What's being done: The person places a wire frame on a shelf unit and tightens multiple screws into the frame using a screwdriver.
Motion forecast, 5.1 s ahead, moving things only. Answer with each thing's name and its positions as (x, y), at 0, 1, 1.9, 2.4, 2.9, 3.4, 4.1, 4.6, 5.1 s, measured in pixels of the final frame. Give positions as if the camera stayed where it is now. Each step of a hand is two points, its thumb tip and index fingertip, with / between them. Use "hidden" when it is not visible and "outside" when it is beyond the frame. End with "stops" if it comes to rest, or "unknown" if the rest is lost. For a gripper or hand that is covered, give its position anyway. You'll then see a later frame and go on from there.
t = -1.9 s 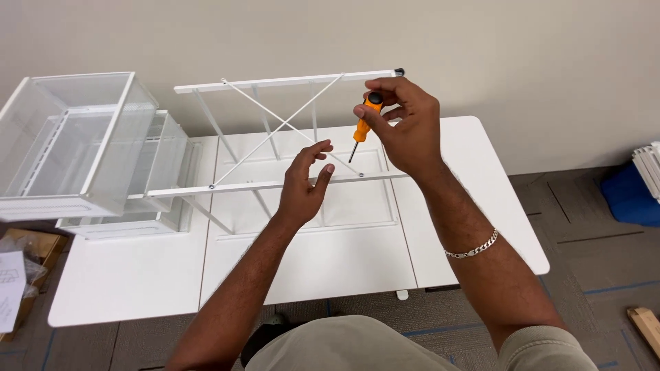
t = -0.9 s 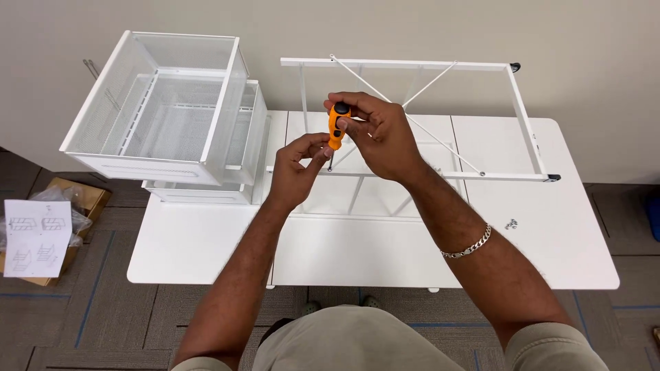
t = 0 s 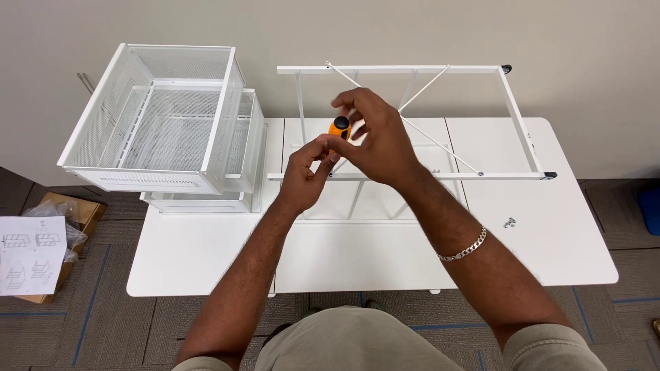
orange-handled screwdriver: (338, 134) (341, 138) (557, 89) (534, 98) (511, 89) (538, 108) (543, 225) (489, 260) (485, 259)
white metal cart frame with cross brace: (407, 136) (407, 136) (407, 136) (407, 136) (404, 137) (407, 141) (394, 161) (365, 156) (363, 152)
left hand: (334, 153)/(342, 151) (341, 153)/(345, 148) (337, 184)/(339, 184) (343, 180)/(342, 183) (344, 173)/(334, 173) (310, 143)/(306, 139) (301, 88)/(300, 91) (297, 74)/(300, 78) (299, 79)/(302, 81)
right hand: (324, 139)/(335, 108) (324, 131)/(343, 118) (528, 63)/(540, 69) (517, 70)/(516, 74) (502, 59)/(500, 65) (528, 84)/(531, 86) (533, 199)/(538, 201) (469, 238)/(473, 235) (462, 239)/(460, 236)

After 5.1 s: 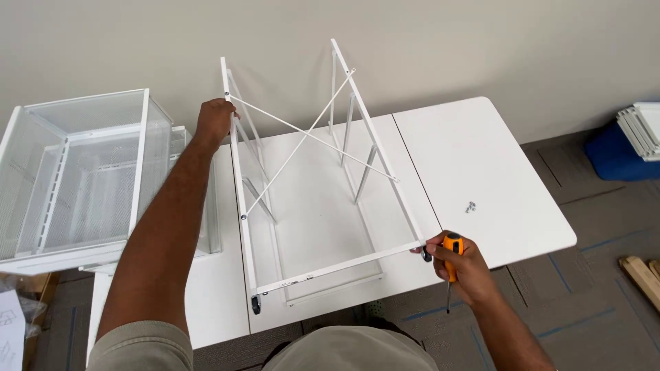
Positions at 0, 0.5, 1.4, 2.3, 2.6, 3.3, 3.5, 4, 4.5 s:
orange-handled screwdriver: (452, 264) (431, 154) (356, 82) (480, 164) (473, 179) (469, 190) (493, 203) (518, 263) (524, 264)
white metal cart frame with cross brace: (311, 177) (329, 175) (315, 181) (350, 149) (348, 149) (348, 151) (344, 145) stops
left hand: (233, 107)/(238, 107) (147, 186)/(152, 173) (273, 281)/(258, 282) (213, 125)/(217, 124) (224, 111)/(229, 110) (252, 99)/(209, 81) (362, 122)/(346, 89) (462, 214)/(462, 210) (459, 211)/(458, 209)
right hand: (426, 246)/(424, 244) (415, 131)/(408, 137) (339, 52)/(343, 64) (462, 146)/(473, 135) (454, 163)/(471, 150) (458, 172)/(470, 159) (508, 182)/(499, 173) (540, 254)/(529, 253) (544, 255)/(535, 256)

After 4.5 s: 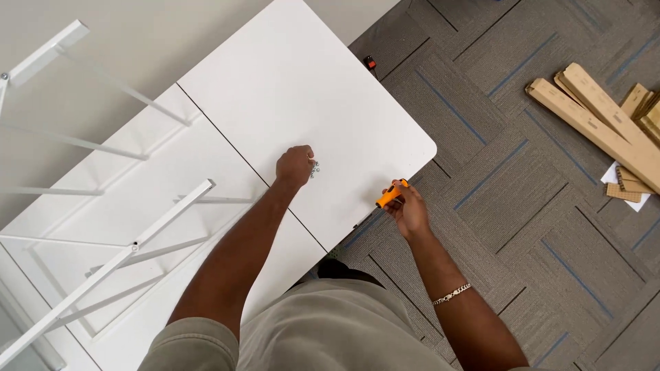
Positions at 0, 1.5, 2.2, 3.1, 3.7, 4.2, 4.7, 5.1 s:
orange-handled screwdriver: (385, 200) (291, 203) (196, 290) (151, 309) (153, 294) (146, 290) (77, 287) (15, 299)
small silver screw: hidden (248, 204) (152, 299) (85, 353) (80, 348) (129, 289) (49, 299) outside
left hand: (311, 164)/(312, 161) (234, 211)/(239, 206) (127, 316)/(132, 308) outside/(53, 368) outside/(37, 360) outside outside outside
right hand: (399, 183)/(395, 183) (310, 202)/(312, 192) (211, 281)/(210, 281) (166, 299)/(156, 295) (167, 283)/(155, 281) (161, 280)/(147, 279) (85, 280)/(80, 262) (3, 292)/(18, 261)

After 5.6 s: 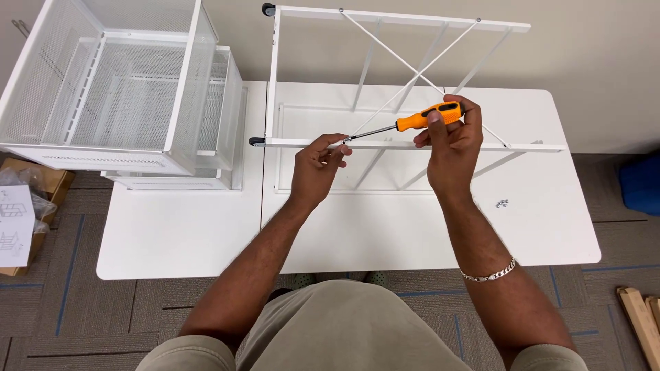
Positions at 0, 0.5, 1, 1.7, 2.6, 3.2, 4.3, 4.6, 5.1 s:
orange-handled screwdriver: (410, 123) (400, 117) (347, 104) (344, 106) (339, 100) stops
left hand: (345, 148)/(348, 137) (344, 148)/(348, 138) (341, 148)/(344, 140) (330, 150)/(330, 129) (346, 107)/(330, 86) (338, 109)/(341, 90) (349, 107)/(336, 82) (357, 111)/(335, 69) (350, 108)/(339, 83)
right hand: (437, 113)/(447, 100) (414, 107)/(430, 87) (322, 96)/(370, 83) (336, 88)/(361, 75) (315, 70)/(339, 64) (353, 85)/(324, 64) (331, 88)/(352, 73) (338, 80)/(347, 65) (339, 87)/(358, 73)

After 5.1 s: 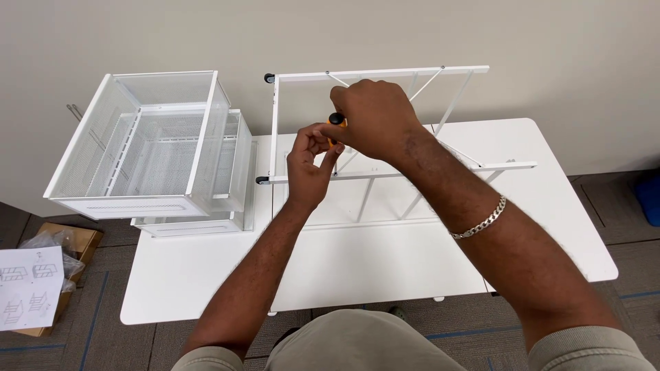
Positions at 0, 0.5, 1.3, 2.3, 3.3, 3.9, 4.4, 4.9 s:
orange-handled screwdriver: (334, 139) (333, 137) (333, 133) (378, 127) (546, 271) (554, 271) (593, 215) (592, 207)
left hand: (340, 145)/(329, 126) (342, 147)/(329, 132) (337, 148)/(334, 139) (345, 161)/(333, 138) (494, 229)/(491, 228) (510, 219)/(510, 215) (534, 180)/(528, 178) (526, 176)/(517, 175)
right hand: (328, 129)/(343, 116) (320, 133)/(334, 117) (313, 130)/(334, 119) (376, 110)/(387, 107) (575, 268)/(560, 276) (585, 270)/(569, 278) (634, 229)/(612, 222) (622, 223)/(616, 214)

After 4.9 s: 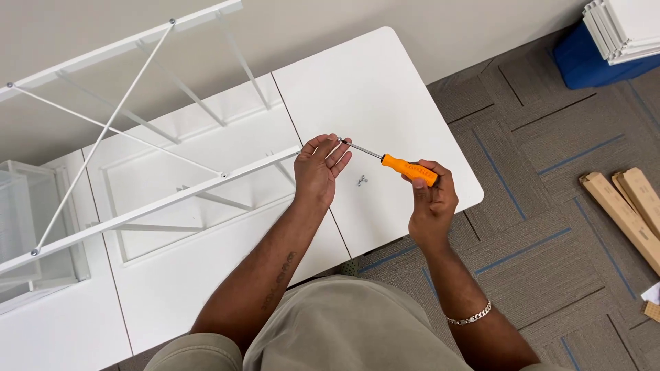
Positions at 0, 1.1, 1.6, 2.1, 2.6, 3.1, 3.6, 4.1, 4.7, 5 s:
orange-handled screwdriver: (394, 164) (393, 160) (306, 136) (274, 124) (246, 122) (193, 139) (138, 151) (177, 132) (191, 139) (191, 135)
small silver screw: (340, 140) (327, 167) (245, 155) (226, 165) (207, 168) (174, 186) (162, 196) (192, 176) stops
left hand: (333, 137)/(328, 136) (280, 211)/(256, 191) (228, 174)/(230, 149) (230, 171)/(229, 148) (230, 171)/(228, 148) (231, 168)/(229, 148) (229, 167)/(227, 147) (225, 167)/(226, 147) stops
right hand: (420, 179)/(422, 163) (436, 161)/(429, 145) (343, 128)/(344, 120) (299, 104)/(307, 83) (263, 104)/(271, 78) (193, 128)/(199, 90) (127, 148)/(125, 119) (164, 119)/(181, 113) (175, 101)/(215, 112) (139, 105)/(211, 108)

